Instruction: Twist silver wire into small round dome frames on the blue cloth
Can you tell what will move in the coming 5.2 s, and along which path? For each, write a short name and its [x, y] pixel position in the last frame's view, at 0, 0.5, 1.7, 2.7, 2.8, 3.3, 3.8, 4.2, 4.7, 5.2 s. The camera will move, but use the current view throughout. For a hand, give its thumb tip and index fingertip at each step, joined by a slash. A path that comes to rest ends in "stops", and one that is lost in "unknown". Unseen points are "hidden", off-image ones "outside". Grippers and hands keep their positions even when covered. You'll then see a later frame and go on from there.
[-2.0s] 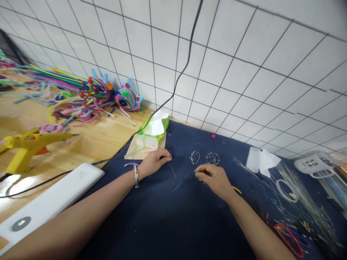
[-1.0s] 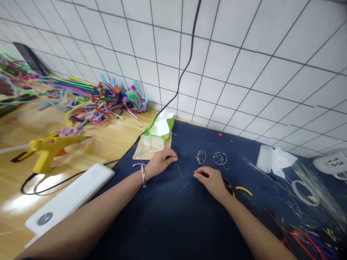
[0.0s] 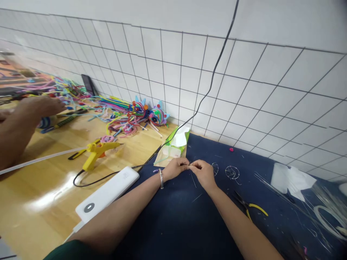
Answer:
small silver wire dome frame: [189, 166] [185, 163] stops
left hand: [190, 167]/[189, 168] [186, 161]/[184, 163] [180, 162]/[179, 163] [181, 160]/[179, 163] stops
right hand: [192, 166]/[192, 167] [189, 165]/[188, 166] [181, 163]/[182, 166] [183, 163]/[184, 167] [183, 164]/[184, 166] [184, 163]/[184, 165] [183, 165]/[185, 167] stops

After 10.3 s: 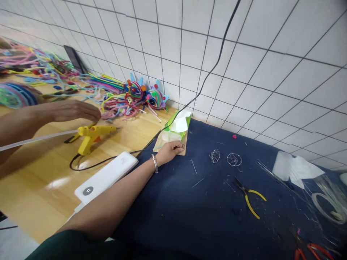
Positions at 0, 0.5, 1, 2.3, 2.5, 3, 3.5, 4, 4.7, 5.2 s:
short straight silver wire: [194, 166] [194, 166] [189, 159] [183, 149] hidden hidden hidden hidden hidden hidden

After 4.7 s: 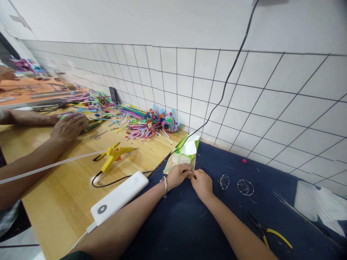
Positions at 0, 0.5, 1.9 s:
right hand: [194, 176]/[195, 178] [205, 182]/[204, 184] [203, 209]/[202, 210]

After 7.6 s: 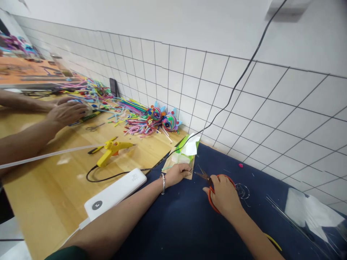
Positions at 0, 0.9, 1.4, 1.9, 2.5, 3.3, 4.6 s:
red-handled scissors: [214, 188] [204, 180] [204, 183] [207, 189] [209, 194] [220, 225] [221, 240]
small silver wire dome frame: [191, 170] [191, 169] [192, 172] [194, 176] [196, 179] [197, 179] [187, 161]
left hand: [190, 173]/[189, 175] [190, 173]/[194, 173] [192, 176]/[194, 177] [196, 183]/[198, 183] [196, 185]/[197, 186] [199, 181]/[197, 186] [189, 164]/[188, 167]
right hand: [207, 188]/[212, 180] [197, 181]/[203, 176] [199, 183]/[203, 179] [203, 189]/[206, 184] [205, 194]/[207, 188] [221, 233]/[215, 215] [195, 162]/[197, 160]

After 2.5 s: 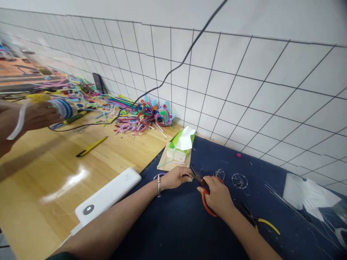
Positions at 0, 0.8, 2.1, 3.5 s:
red-handled scissors: [206, 188] [219, 218] [220, 232] [220, 232]
small silver wire dome frame: [192, 173] [193, 173] [181, 156] [192, 169]
left hand: [192, 180]/[194, 181] [195, 176]/[193, 180] [183, 159]/[183, 162] [193, 173]/[192, 174]
right hand: [202, 188]/[204, 182] [220, 225]/[213, 208] [191, 156]/[194, 153] [229, 161]/[229, 160]

